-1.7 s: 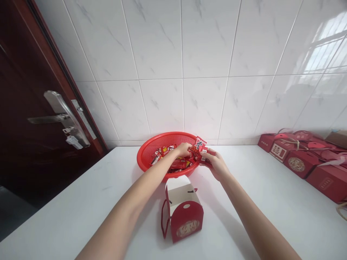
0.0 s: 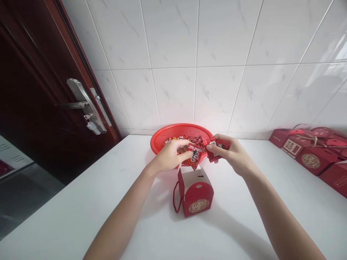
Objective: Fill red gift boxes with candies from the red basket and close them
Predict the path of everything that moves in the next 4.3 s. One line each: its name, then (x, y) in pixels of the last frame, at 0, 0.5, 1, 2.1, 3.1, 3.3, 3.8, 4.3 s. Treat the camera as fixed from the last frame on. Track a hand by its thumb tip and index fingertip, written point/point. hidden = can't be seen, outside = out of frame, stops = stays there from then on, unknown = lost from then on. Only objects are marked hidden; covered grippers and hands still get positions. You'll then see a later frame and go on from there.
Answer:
red gift box with cord handles: (195, 192) (195, 192) (195, 192) (195, 192) (199, 203) (203, 191) (200, 192) (200, 192)
handful of red and white wrapped candies: (213, 151) (209, 152) (208, 149) (194, 163) (196, 200) (196, 200) hidden hidden
left hand: (194, 153)/(197, 153) (199, 148)/(202, 149) (193, 161)/(191, 164) (194, 161)/(190, 166) (188, 194)/(192, 193) (191, 189)/(196, 181) (205, 183)/(201, 178) (194, 190)/(204, 182)
right hand: (205, 145)/(207, 148) (201, 147)/(202, 150) (201, 143)/(199, 149) (203, 186)/(197, 170) (218, 200)/(202, 190) (222, 189)/(209, 184) (208, 185)/(204, 179) (213, 188)/(207, 187)

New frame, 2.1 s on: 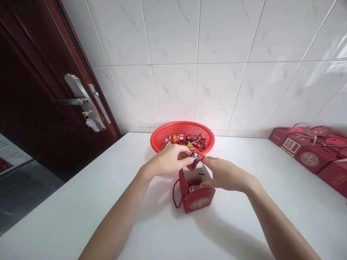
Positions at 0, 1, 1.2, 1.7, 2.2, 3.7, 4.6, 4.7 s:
red gift box with cord handles: (196, 190) (199, 199) (203, 188) (200, 189) stops
handful of red and white wrapped candies: (195, 160) (196, 196) (196, 196) hidden hidden hidden hidden hidden
left hand: (194, 158)/(191, 163) (188, 191)/(192, 190) (192, 186)/(196, 178) (205, 180)/(201, 175) (195, 187)/(204, 180) (192, 173)/(193, 182) (196, 189)/(194, 180) (196, 188)/(195, 179)
right hand: (203, 183)/(197, 168) (218, 197)/(202, 187) (222, 187)/(209, 181) (208, 182)/(204, 177) (213, 185)/(207, 184) (210, 184)/(217, 180) (209, 187)/(214, 180) (209, 181)/(211, 175)

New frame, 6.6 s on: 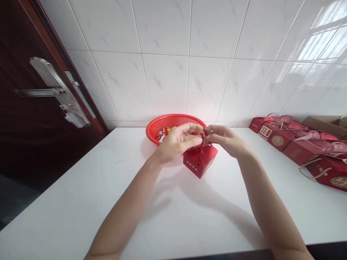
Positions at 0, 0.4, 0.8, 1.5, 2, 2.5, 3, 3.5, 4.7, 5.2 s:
red gift box with cord handles: (200, 159) (199, 161) (204, 158) (213, 160) (217, 155) (233, 149) (285, 152) stops
left hand: (203, 139)/(206, 133) (207, 141)/(208, 131) (201, 136)/(200, 129) (211, 163)/(206, 154) (214, 165)/(205, 135) (207, 168)/(207, 171) (207, 170)/(208, 172) (207, 171)/(208, 173) unknown
right hand: (203, 138)/(205, 140) (196, 144)/(196, 140) (204, 136)/(204, 136) (206, 134)/(209, 137) (216, 133)/(219, 137) (240, 127)/(242, 131) (288, 137)/(292, 138) (251, 140)/(253, 138) outside/(166, 253) outside/(166, 254)

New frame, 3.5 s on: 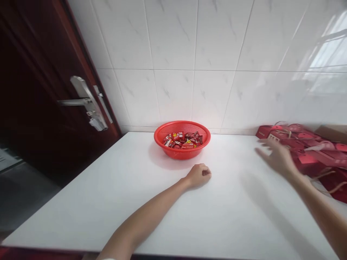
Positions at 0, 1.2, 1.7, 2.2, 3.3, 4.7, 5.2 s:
red gift box with gold emblem: hidden hidden hidden hidden (188, 191) (186, 179) (185, 178)
right hand: (253, 147)/(255, 146) outside/(166, 250) outside/(165, 251) outside/(165, 252) (196, 199)/(190, 183) (207, 173)/(205, 171) (214, 164)/(207, 162)

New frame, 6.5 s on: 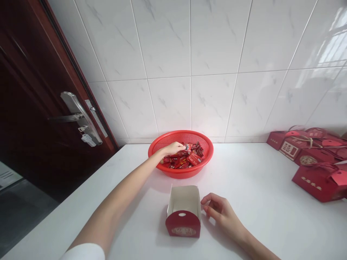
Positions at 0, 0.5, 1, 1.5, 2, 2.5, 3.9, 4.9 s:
handful of red candy packets: hidden hidden hidden hidden (204, 148) (211, 154) (216, 194) (216, 194)
left hand: (190, 148)/(180, 152) (195, 161)/(193, 157) (211, 158)/(210, 159) (203, 150)/(210, 147) (202, 145)/(205, 145) (205, 154)/(205, 157) (190, 168)/(192, 161) (192, 165)/(192, 163)
right hand: (204, 207)/(202, 208) (203, 207)/(202, 209) (204, 209)/(203, 209) (205, 208)/(203, 208) (206, 198)/(205, 201) (219, 185)/(209, 186) (216, 199)/(210, 192) (214, 197)/(214, 193)

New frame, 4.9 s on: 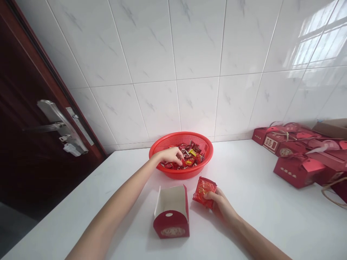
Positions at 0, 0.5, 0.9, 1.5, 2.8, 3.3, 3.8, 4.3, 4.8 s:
handful of red candy packets: (205, 192) (208, 187) (216, 182) (215, 182) (208, 191) stops
left hand: (182, 167)/(182, 164) (203, 173)/(207, 174) (204, 184)/(206, 188) (211, 181)/(213, 178) (174, 163)/(172, 160) (180, 152)/(171, 156) (179, 165)/(173, 164) (175, 166)/(174, 162) (179, 157)/(178, 153)
right hand: (203, 195)/(203, 192) (206, 184)/(203, 186) (214, 182)/(208, 179) (210, 182)/(207, 181) (202, 189)/(202, 191) stops

